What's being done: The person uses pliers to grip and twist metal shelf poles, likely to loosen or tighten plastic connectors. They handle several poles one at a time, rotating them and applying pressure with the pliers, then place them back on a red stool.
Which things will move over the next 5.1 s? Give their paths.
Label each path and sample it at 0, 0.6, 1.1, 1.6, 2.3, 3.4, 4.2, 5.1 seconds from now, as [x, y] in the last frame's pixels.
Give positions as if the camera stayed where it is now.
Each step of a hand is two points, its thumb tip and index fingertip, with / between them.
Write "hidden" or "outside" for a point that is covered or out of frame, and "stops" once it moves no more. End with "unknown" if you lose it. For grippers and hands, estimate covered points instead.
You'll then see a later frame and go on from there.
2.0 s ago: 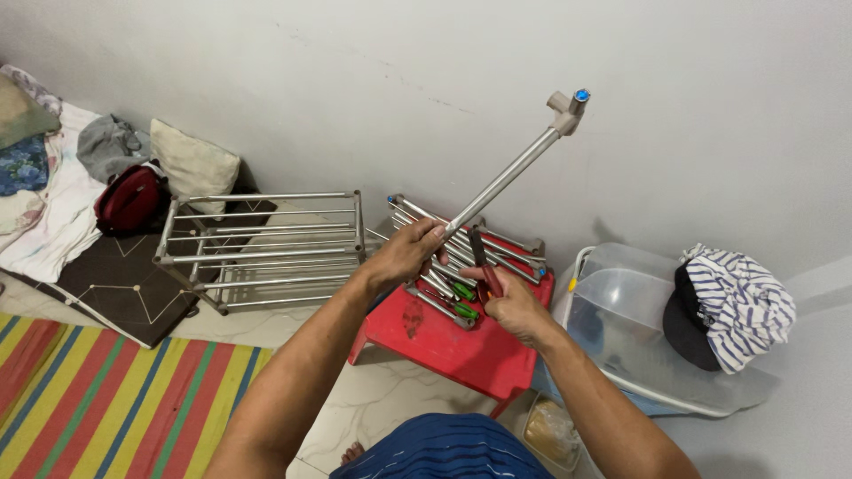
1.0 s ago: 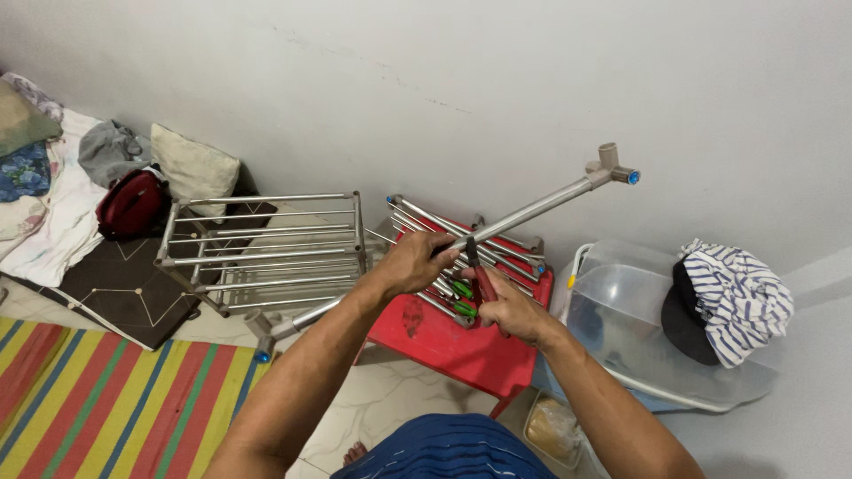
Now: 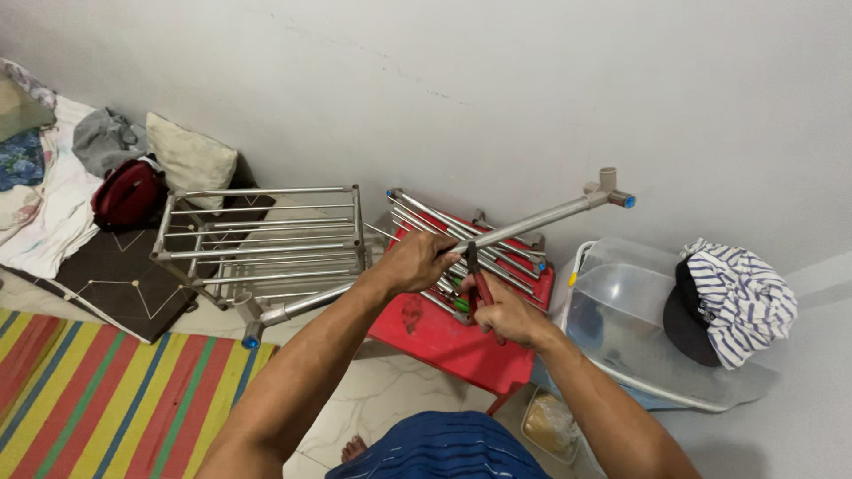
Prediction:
metal pole with grey plastic end connectors: [453, 251] [425, 194] [420, 192] [416, 196] [417, 193] [416, 200] [415, 199] [407, 200]
red-handled pliers: [479, 279] [505, 246] [478, 239] [484, 238] [458, 229] [459, 221] [449, 216] [458, 237]
left hand: [458, 257]/[456, 251] [415, 191]/[440, 191] [399, 184]/[418, 169] [392, 186]/[412, 179] [404, 184]/[419, 183] [404, 185]/[426, 197] [406, 191]/[425, 194] [402, 189]/[409, 192]
right hand: [479, 320]/[461, 288] [484, 278]/[488, 267] [460, 265]/[473, 251] [465, 264]/[476, 252] [449, 225]/[441, 229] [441, 214]/[427, 214] [435, 216]/[422, 214] [446, 241]/[447, 235]

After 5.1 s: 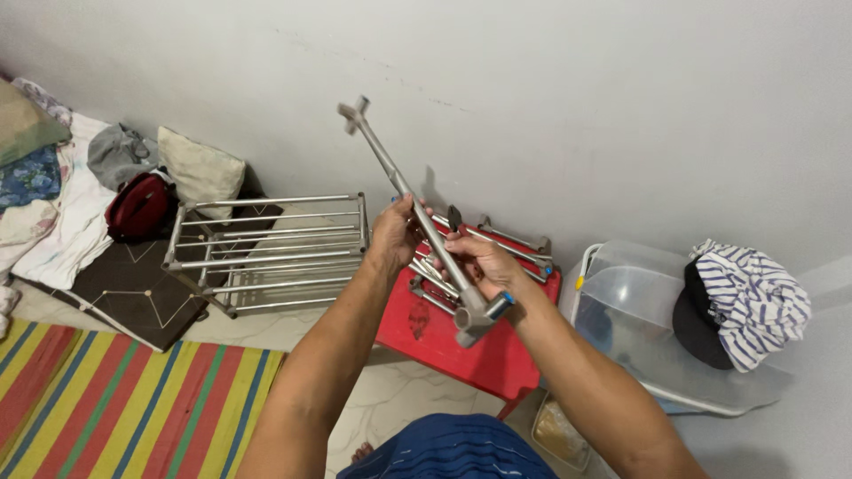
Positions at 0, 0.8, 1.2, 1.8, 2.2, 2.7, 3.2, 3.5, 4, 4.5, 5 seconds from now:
metal pole with grey plastic end connectors: [413, 204] [398, 193] [436, 181] [443, 213] [449, 214] [445, 215] [450, 223] [451, 228] [454, 232] stops
red-handled pliers: [463, 239] [486, 247] [467, 239] [494, 232] [487, 244] [483, 244] [479, 255] [480, 257] [484, 261] stops
left hand: [408, 194]/[414, 196] [383, 176]/[388, 176] [435, 170]/[444, 178] [455, 211]/[458, 213] [461, 223]/[459, 211] [455, 220]/[457, 208] [465, 230]/[458, 235] [467, 235]/[459, 235] [477, 240]/[473, 239] [481, 241]/[469, 243] [479, 254]/[460, 258]
right hand: [452, 244]/[452, 238] [475, 270]/[471, 258] [444, 263]/[448, 245] [483, 268]/[479, 244] [488, 283]/[473, 244] [488, 289]/[471, 240] [479, 305]/[478, 237] [476, 293]/[477, 245] [481, 296]/[474, 253] [482, 292]/[473, 241] [485, 301]/[469, 255]

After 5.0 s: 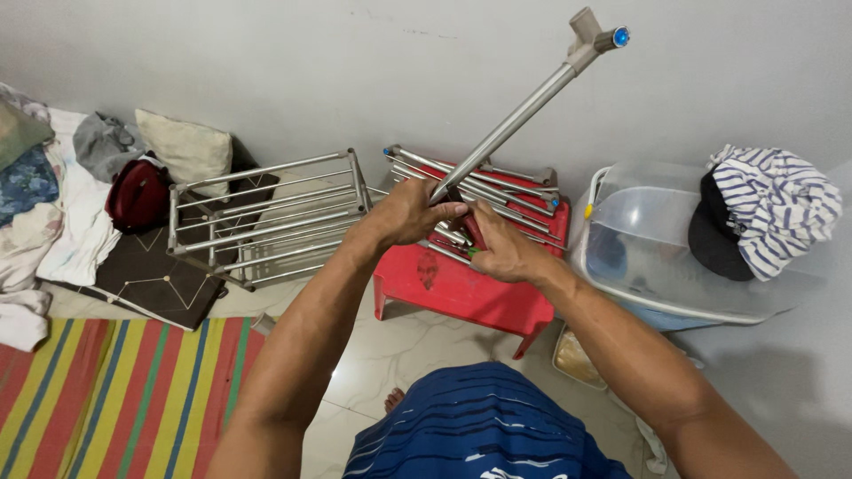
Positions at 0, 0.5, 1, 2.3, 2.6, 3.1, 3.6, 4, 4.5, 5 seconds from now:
left hand: [464, 209]/[446, 215] [469, 217]/[460, 222] [469, 192]/[455, 202] [449, 193]/[432, 198] [449, 194]/[438, 195] [445, 198]/[438, 196] [441, 206]/[428, 205] [442, 207]/[432, 205] [433, 196]/[431, 200] [434, 190]/[435, 210]
right hand: [478, 257]/[456, 211] [477, 262]/[457, 224] [459, 275]/[458, 203] [472, 267]/[453, 228] [474, 268]/[457, 221] [471, 269]/[450, 222] [473, 276]/[445, 237] [476, 279]/[450, 241] [480, 272]/[453, 225] [473, 272]/[449, 228]

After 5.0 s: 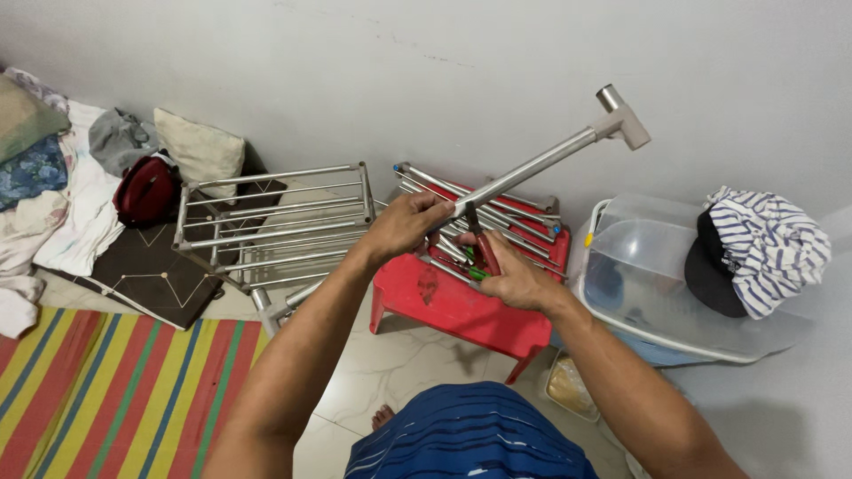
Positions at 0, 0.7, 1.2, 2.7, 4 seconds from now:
left hand: [449, 204]/[448, 224] [459, 213]/[465, 220] [459, 213]/[452, 233] [460, 221]/[457, 231] [460, 216]/[446, 213]

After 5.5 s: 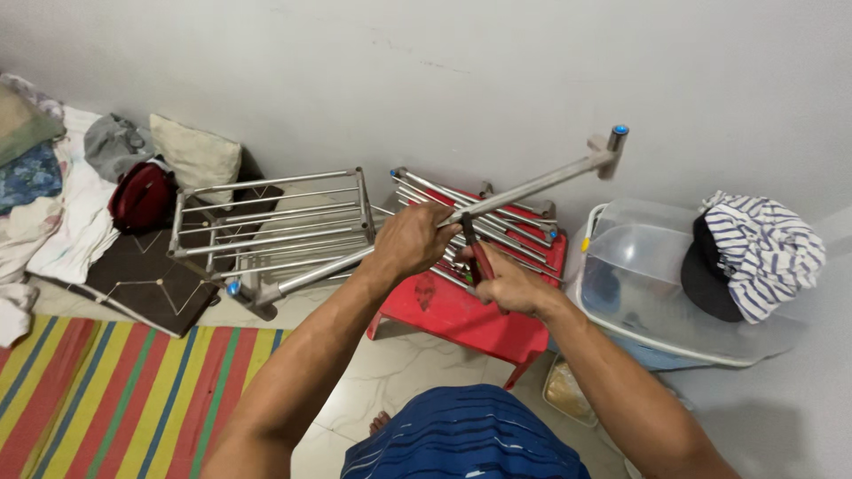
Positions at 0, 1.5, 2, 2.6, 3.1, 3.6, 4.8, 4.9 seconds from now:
metal pole with grey plastic end connectors: [445, 222] [422, 177] [388, 168] [405, 186] [412, 185] [413, 190] [409, 200] [408, 200]
red-handled pliers: [477, 251] [493, 239] [509, 215] [491, 218] [500, 219] stops
left hand: [458, 227]/[448, 224] [427, 185]/[427, 179] [388, 164]/[390, 156] [409, 188]/[401, 170] [412, 192]/[410, 167] [408, 188]/[406, 176] [375, 184]/[371, 165] [374, 185]/[370, 167]
right hand: [485, 298]/[462, 259] [480, 277]/[482, 260] [495, 230]/[496, 234] [476, 244]/[486, 227] [482, 249]/[497, 229] [490, 244]/[506, 232] stops

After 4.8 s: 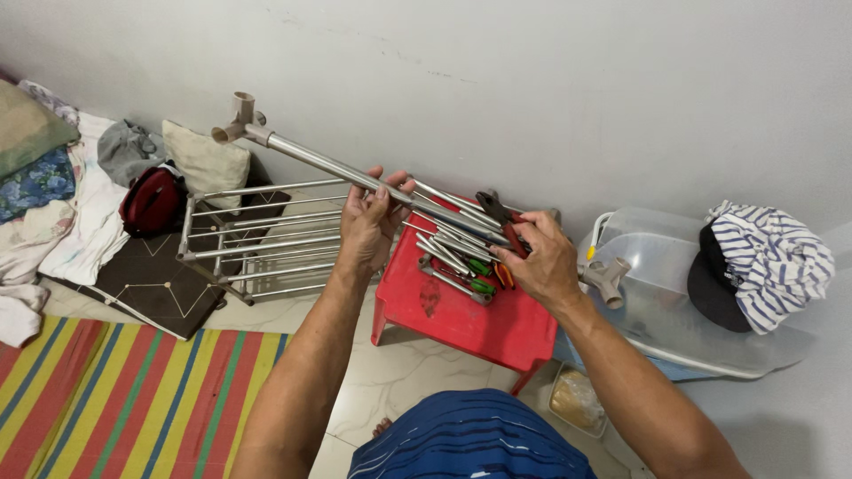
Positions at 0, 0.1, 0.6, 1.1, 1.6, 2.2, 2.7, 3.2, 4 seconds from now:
metal pole with grey plastic end connectors: [415, 204] [415, 203] [422, 210] [429, 216] [441, 220] [438, 242] [436, 245] [423, 228] [422, 223]
red-handled pliers: [506, 225] [506, 224] [509, 228] [514, 224] [503, 221] [489, 228] [492, 225] [519, 209] [483, 240]
left hand: [383, 187]/[379, 169] [382, 189]/[378, 171] [362, 185]/[359, 170] [326, 178]/[331, 172] [459, 237]/[445, 220] [476, 251]/[457, 239] [478, 248]/[458, 243] [450, 217]/[438, 219] [459, 210]/[446, 205]
right hand: [495, 251]/[514, 232] [495, 251]/[512, 233] [500, 253]/[515, 234] [503, 251]/[520, 234] [495, 249]/[505, 228] [493, 258]/[493, 234] [494, 255]/[497, 231] [526, 250]/[508, 220] [485, 289]/[468, 235]

